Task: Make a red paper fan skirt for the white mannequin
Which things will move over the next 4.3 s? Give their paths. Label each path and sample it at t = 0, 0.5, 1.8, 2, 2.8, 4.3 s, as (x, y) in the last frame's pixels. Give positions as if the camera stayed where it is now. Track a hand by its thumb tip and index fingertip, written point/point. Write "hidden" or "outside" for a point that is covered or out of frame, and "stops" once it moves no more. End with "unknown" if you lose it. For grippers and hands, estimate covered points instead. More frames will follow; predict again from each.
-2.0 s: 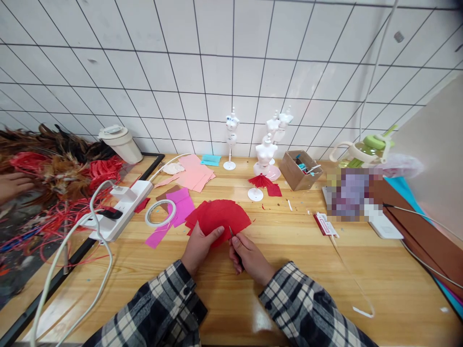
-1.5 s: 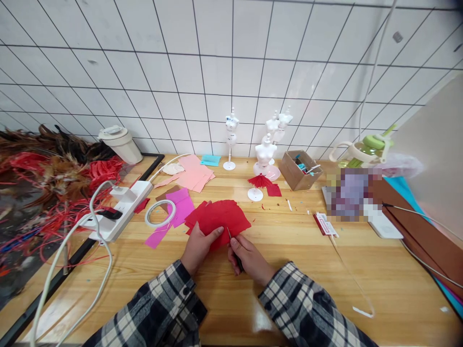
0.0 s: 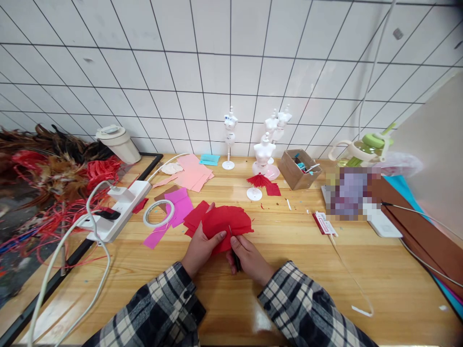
red paper sheet: (226, 222) (228, 223) (227, 226) (228, 226) (229, 227) (229, 232)

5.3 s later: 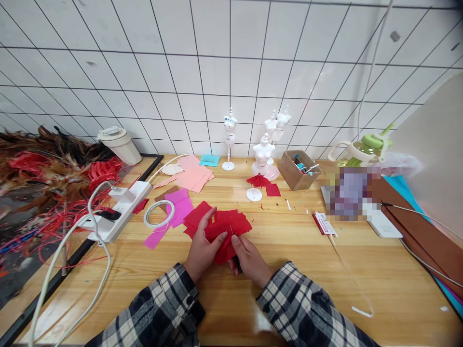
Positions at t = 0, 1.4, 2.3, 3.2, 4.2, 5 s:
left hand: (227, 231)/(214, 209) (223, 229)/(221, 232) (222, 229)/(220, 231) (224, 231)/(221, 235) (227, 235)/(225, 239) (225, 236)/(224, 243)

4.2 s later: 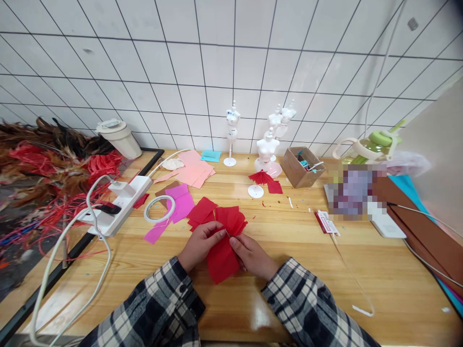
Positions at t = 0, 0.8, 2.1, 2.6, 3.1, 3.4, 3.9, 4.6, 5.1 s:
red paper sheet: (233, 227) (233, 235) (246, 225) (250, 229) (247, 234) (238, 224) (234, 227) (232, 224) (233, 223)
black thread snips: (233, 242) (234, 243) (249, 234) (263, 211) (264, 215) (257, 219) (260, 218) (263, 215) (263, 215)
red paper offcut: hidden hidden (207, 270) (200, 233) (196, 224) stops
red paper square: (202, 210) (202, 210) (202, 210) (203, 204) (187, 204) stops
left hand: (228, 232)/(225, 235) (226, 232)/(225, 239) (227, 240)/(225, 249) (213, 225)/(216, 212) (231, 242)/(238, 234) (242, 240)/(242, 236) (231, 239)/(234, 242) (230, 235)/(232, 231) (233, 239)/(235, 239)
right hand: (231, 238)/(226, 248) (231, 238)/(230, 250) (242, 232)/(237, 228) (251, 214)/(252, 209) (255, 219)/(251, 217) (252, 225)/(248, 221) (251, 228)/(245, 215) (240, 234)/(235, 233) (241, 234)/(238, 218)

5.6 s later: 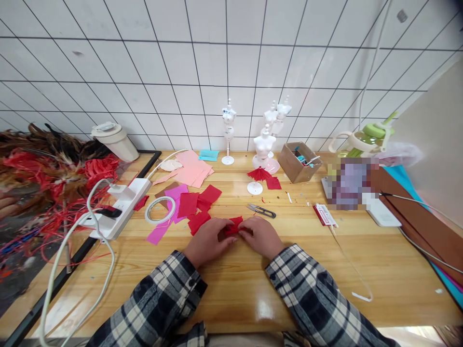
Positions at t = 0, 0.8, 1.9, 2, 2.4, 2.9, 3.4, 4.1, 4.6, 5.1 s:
red paper sheet: (233, 227) (235, 226) (233, 231) (234, 231) (234, 233) (237, 218) (232, 221) (236, 211) (235, 212) (231, 215)
left hand: (234, 236)/(234, 229) (232, 235)/(233, 234) (230, 227)/(233, 222) (230, 228)/(233, 224) (229, 228)/(231, 230) (221, 219)/(221, 212) (234, 222)/(235, 223) (241, 218)/(241, 216) (238, 218)/(236, 213) (243, 222)/(239, 218)
right hand: (240, 232)/(237, 232) (239, 229)/(234, 223) (238, 230)/(235, 218) (238, 231)/(235, 217) (239, 235)/(239, 231) (241, 223)/(238, 225) (239, 224)/(238, 213) (245, 215)/(247, 217) (244, 216)/(243, 217) (242, 218)/(241, 220)

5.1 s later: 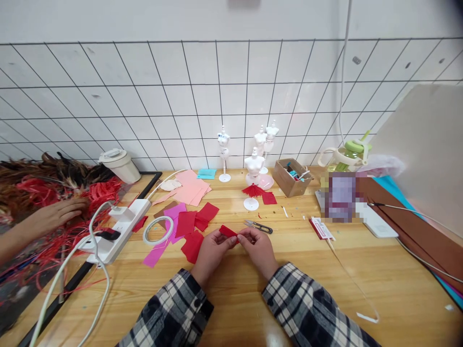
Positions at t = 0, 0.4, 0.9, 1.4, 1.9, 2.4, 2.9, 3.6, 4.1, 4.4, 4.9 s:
black thread snips: (260, 227) (260, 227) (251, 225) (250, 228) (250, 233) (243, 237) (237, 241) stops
left hand: (239, 240)/(237, 236) (238, 240)/(234, 239) (232, 235)/(227, 232) (234, 239)/(228, 228) (238, 245)/(231, 230) (229, 237)/(222, 224) (230, 237)/(223, 224) (232, 238)/(225, 225) (232, 238)/(224, 225) (232, 239)/(224, 225) (228, 237)/(223, 223)
right hand: (239, 236)/(238, 237) (239, 237)/(238, 237) (251, 222)/(253, 219) (244, 231)/(243, 230) (238, 241)/(241, 242) unknown

